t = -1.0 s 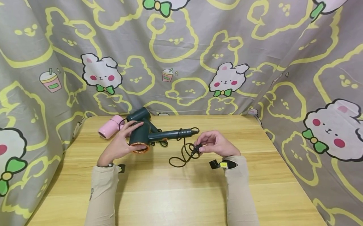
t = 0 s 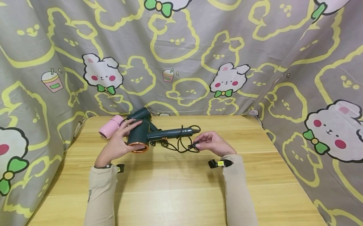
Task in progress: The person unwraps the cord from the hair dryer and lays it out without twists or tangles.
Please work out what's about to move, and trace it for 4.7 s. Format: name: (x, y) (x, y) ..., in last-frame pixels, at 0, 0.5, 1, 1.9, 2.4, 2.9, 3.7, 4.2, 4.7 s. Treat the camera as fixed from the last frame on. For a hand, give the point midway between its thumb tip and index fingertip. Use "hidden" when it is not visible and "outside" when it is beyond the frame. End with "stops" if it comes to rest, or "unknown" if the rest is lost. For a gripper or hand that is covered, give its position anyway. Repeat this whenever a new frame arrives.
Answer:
dark green hair dryer with copper ring: (147, 136) (150, 137) (152, 140) (158, 145) (158, 145) (156, 142) (152, 137) (150, 135) (149, 134)
left hand: (142, 135) (144, 136) (148, 138) (156, 143) (155, 143) (153, 140) (147, 136) (145, 134) (143, 133)
right hand: (195, 146) (193, 143) (196, 137) (200, 128) (204, 125) (206, 127) (198, 137) (190, 146) (188, 145)

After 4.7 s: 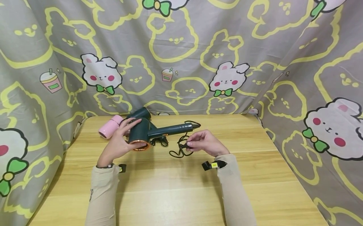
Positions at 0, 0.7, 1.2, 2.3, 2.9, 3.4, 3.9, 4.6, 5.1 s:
dark green hair dryer with copper ring: (148, 134) (146, 136) (141, 138) (130, 152) (132, 153) (134, 155) (134, 156) stops
left hand: (142, 133) (140, 135) (134, 137) (123, 151) (126, 152) (128, 153) stops
right hand: (188, 145) (199, 136) (216, 125) (237, 129) (215, 139) (212, 146) (210, 146) (213, 144) (210, 131)

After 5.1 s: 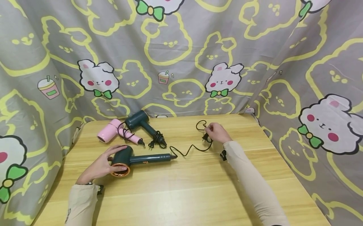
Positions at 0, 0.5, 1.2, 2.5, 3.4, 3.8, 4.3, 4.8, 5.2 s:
dark green hair dryer with copper ring: (131, 161) (127, 159) (119, 156) (118, 155) (125, 158) stops
left hand: (125, 159) (121, 159) (112, 159) (111, 152) (89, 130) (88, 133) (94, 134) (92, 135) (91, 136)
right hand: (207, 132) (228, 122) (252, 146) (245, 142) (149, 138) (140, 138) (138, 140) stops

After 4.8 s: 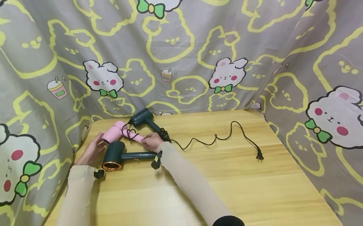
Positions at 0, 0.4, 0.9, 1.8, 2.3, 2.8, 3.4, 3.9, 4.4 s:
pink hair dryer with black cord: (119, 131) (118, 132) (117, 128) (139, 118) (155, 124) (158, 131) (156, 132) (156, 133) (161, 134)
left hand: (99, 134) (98, 134) (95, 128) (124, 123) (149, 128) (157, 136) (157, 138) (158, 139) (162, 141)
right hand: (141, 139) (140, 137) (139, 132) (167, 117) (185, 121) (188, 126) (186, 129) (192, 122) (181, 138)

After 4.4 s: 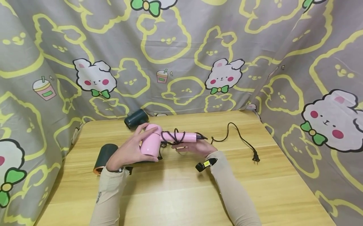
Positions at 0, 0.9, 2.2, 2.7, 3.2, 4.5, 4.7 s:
right hand: (177, 141) (167, 143) (188, 128) (181, 137) (178, 146) (185, 147) (190, 143)

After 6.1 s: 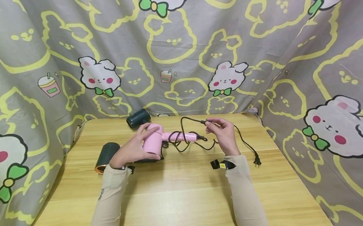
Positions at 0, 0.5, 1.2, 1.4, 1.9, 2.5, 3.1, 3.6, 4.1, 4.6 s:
pink hair dryer with black cord: (158, 138) (156, 136) (154, 135) (153, 134) (152, 134) (153, 134) (154, 134) stops
left hand: (160, 144) (157, 142) (154, 140) (153, 140) (152, 140) (154, 140) (154, 141) (156, 142) stops
right hand: (206, 122) (198, 128) (188, 144) (187, 149) (187, 155) (194, 147) (198, 140) (202, 130) (206, 122) (209, 119)

